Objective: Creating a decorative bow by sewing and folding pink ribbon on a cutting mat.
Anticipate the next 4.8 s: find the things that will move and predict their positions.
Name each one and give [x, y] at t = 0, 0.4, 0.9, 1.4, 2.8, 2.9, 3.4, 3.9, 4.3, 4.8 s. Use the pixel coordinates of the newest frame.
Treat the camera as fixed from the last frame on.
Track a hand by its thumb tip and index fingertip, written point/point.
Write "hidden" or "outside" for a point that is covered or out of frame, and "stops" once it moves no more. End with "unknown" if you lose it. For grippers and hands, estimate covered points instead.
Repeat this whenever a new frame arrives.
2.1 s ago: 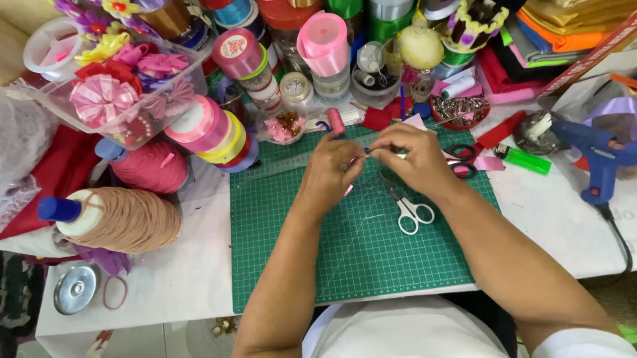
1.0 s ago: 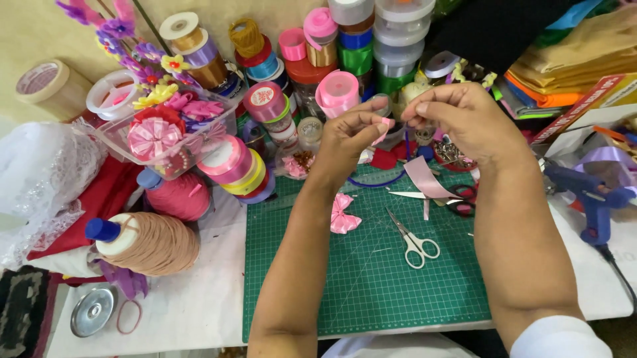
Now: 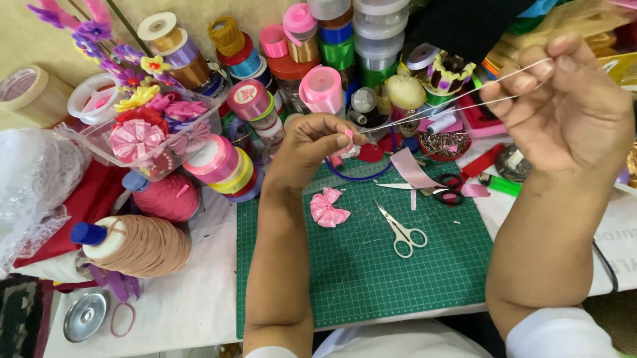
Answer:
small folded pink ribbon petal: [348, 136] [345, 137] [351, 136] [358, 134] [316, 142] [317, 142] [392, 154] [406, 161] [389, 142] [390, 144]
sewing needle with white thread: [542, 63] [564, 33] [437, 86] [367, 134] [562, 59] [540, 62] [424, 131] [404, 144] [391, 141] [396, 139]
left hand: [349, 139]/[351, 138] [346, 139]/[346, 140] [352, 138]/[354, 139] [360, 138]/[359, 133] [319, 144]/[320, 145] [320, 145]/[321, 145] [394, 157]/[393, 159] [407, 161]/[405, 167] [391, 141]/[391, 147] [391, 146]/[391, 151]
right hand: [552, 68]/[557, 51] [579, 37]/[592, 24] [439, 88]/[437, 72] [370, 135]/[367, 134] [566, 50]/[566, 59] [547, 57]/[540, 65] [429, 127]/[430, 134] [410, 135]/[409, 143] [391, 147]/[393, 152] [402, 138]/[401, 146]

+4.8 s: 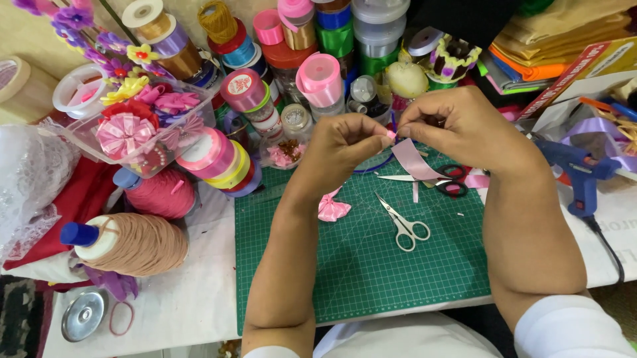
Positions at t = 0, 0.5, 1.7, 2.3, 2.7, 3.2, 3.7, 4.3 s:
small folded pink ribbon petal: [390, 135] [398, 143] [388, 139] [364, 119] [389, 135] [366, 111] [367, 107] hidden
sewing needle with white thread: [396, 130] [395, 137] [387, 128] [372, 117] [386, 127] [371, 102] [375, 101] hidden
left hand: [391, 138]/[391, 143] [401, 145]/[380, 164] [386, 139]/[391, 136] [366, 113]/[372, 111] [385, 138]/[388, 138] [365, 104]/[370, 105] [365, 102]/[370, 103] [367, 124]/[370, 122]
right hand: [402, 129]/[401, 138] [397, 136]/[399, 142] [387, 117]/[383, 118] [374, 116]/[374, 123] [390, 122]/[389, 126] [377, 104]/[368, 104] [387, 103]/[375, 102] [380, 120]/[383, 131]

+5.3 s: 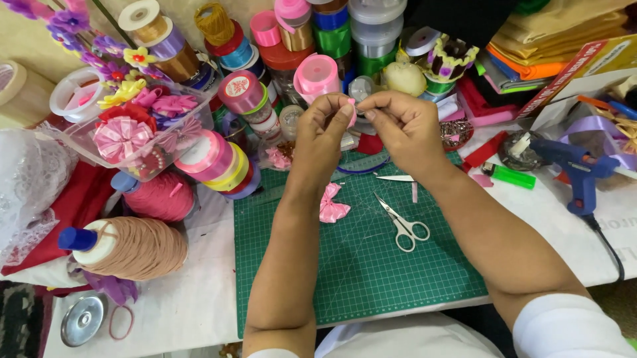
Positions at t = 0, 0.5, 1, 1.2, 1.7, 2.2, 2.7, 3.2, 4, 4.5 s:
small folded pink ribbon petal: [351, 111] [356, 110] [338, 112] [333, 108] [329, 108] [314, 119] [350, 131] [368, 144] [362, 150] [352, 136]
sewing needle with white thread: [358, 109] [362, 115] [364, 102] [361, 105] [361, 104] [380, 123] [390, 125] [375, 137] [368, 144] [363, 130]
left hand: [351, 108]/[356, 111] [356, 109]/[358, 111] [334, 104]/[337, 108] [330, 99]/[336, 105] [328, 99]/[331, 100] [316, 113]/[317, 112] [349, 129]/[352, 135] [374, 140]/[376, 141] [360, 148]/[363, 151] [360, 132]/[363, 132]
right hand: [366, 111]/[358, 106] [366, 118]/[354, 102] [378, 103]/[384, 113] [379, 95]/[378, 110] [373, 100]/[368, 109] [388, 124]/[384, 126] [395, 121]/[394, 120] [373, 139]/[370, 134] [366, 131]/[380, 121] [366, 126]/[353, 130]

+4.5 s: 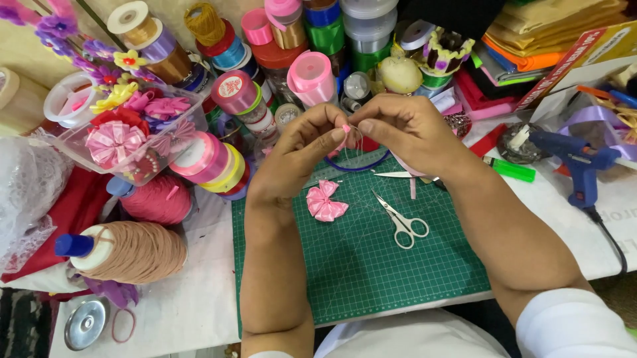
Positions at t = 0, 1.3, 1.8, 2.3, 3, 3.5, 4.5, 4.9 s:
small folded pink ribbon petal: [343, 134] [334, 129] [339, 137] [361, 226] hidden hidden [426, 238] [442, 205]
sewing needle with white thread: [355, 128] [350, 120] [358, 128] [393, 219] hidden hidden [435, 183] [434, 155]
left hand: [352, 130]/[355, 130] [340, 125]/[342, 127] [345, 133]/[348, 133] [357, 222]/[360, 224] outside outside [417, 236]/[424, 240] [441, 200]/[445, 205]
right hand: [359, 124]/[345, 128] [356, 122]/[356, 127] [372, 129]/[366, 136] [432, 225]/[437, 235] [486, 343]/[506, 337] [528, 356]/outside [436, 120]/[421, 122] [413, 92]/[413, 88]

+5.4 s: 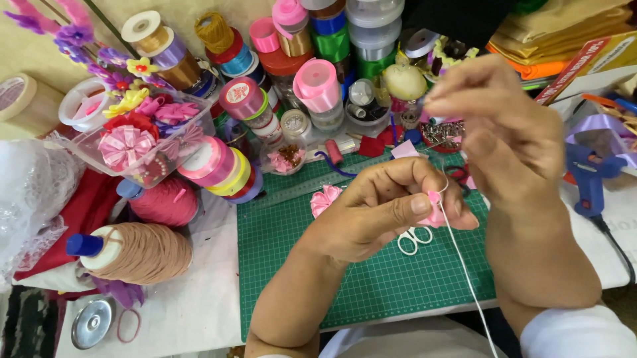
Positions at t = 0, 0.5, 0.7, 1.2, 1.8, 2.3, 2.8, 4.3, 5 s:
small folded pink ribbon petal: [434, 208] [432, 204] [421, 182] [379, 152] [379, 179] [380, 183] [374, 182] [379, 186] [375, 207]
sewing needle with white thread: [442, 184] [434, 175] [407, 159] [383, 162] [370, 193] [367, 200] [360, 198] [422, 143] [381, 176]
left hand: [429, 203]/[438, 203] [426, 205]/[432, 203] [417, 186]/[417, 188] [381, 155]/[381, 151] [376, 182]/[379, 183] stops
right hand: [476, 134]/[436, 108] [439, 227]/[435, 215] [419, 192]/[433, 184] [383, 147]/[384, 147] [374, 179]/[371, 185] [373, 190]/[368, 193] [369, 185]/[362, 188] [393, 160]/[389, 163] [388, 166]/[385, 166]

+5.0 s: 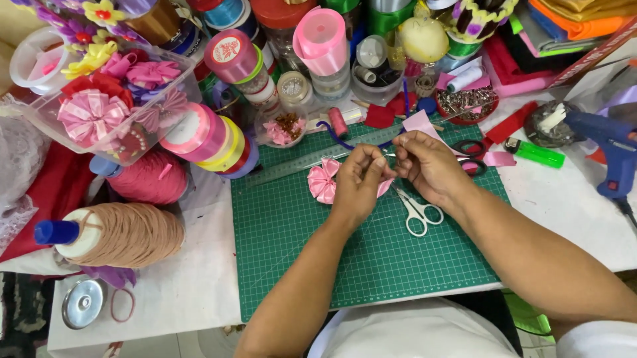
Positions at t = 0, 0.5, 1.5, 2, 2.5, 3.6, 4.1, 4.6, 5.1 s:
small folded pink ribbon petal: [384, 186] [389, 207] [389, 197] [385, 195] [380, 190] [355, 191] [358, 192] stops
sewing needle with white thread: [393, 153] [420, 152] [393, 144] [389, 159] [436, 123] [461, 116] stops
small white-handled scissors: [414, 209] [414, 209] [414, 209] [414, 209] [414, 209] [433, 201] [409, 182] [399, 167] [422, 172]
left hand: [380, 158]/[384, 162] [400, 184]/[400, 175] [380, 163]/[382, 162] [379, 159]/[380, 160] [374, 156]/[374, 157] [350, 154]/[347, 157] [353, 153]/[353, 155] [358, 156]/[358, 158] [360, 154]/[359, 156]
right hand: [399, 140]/[395, 140] [427, 116]/[419, 119] [414, 143]/[405, 132] [394, 158]/[388, 155] [439, 127]/[435, 123] [461, 209]/[459, 208] [421, 198]/[435, 181] [411, 187]/[430, 163] [446, 178]/[446, 167]

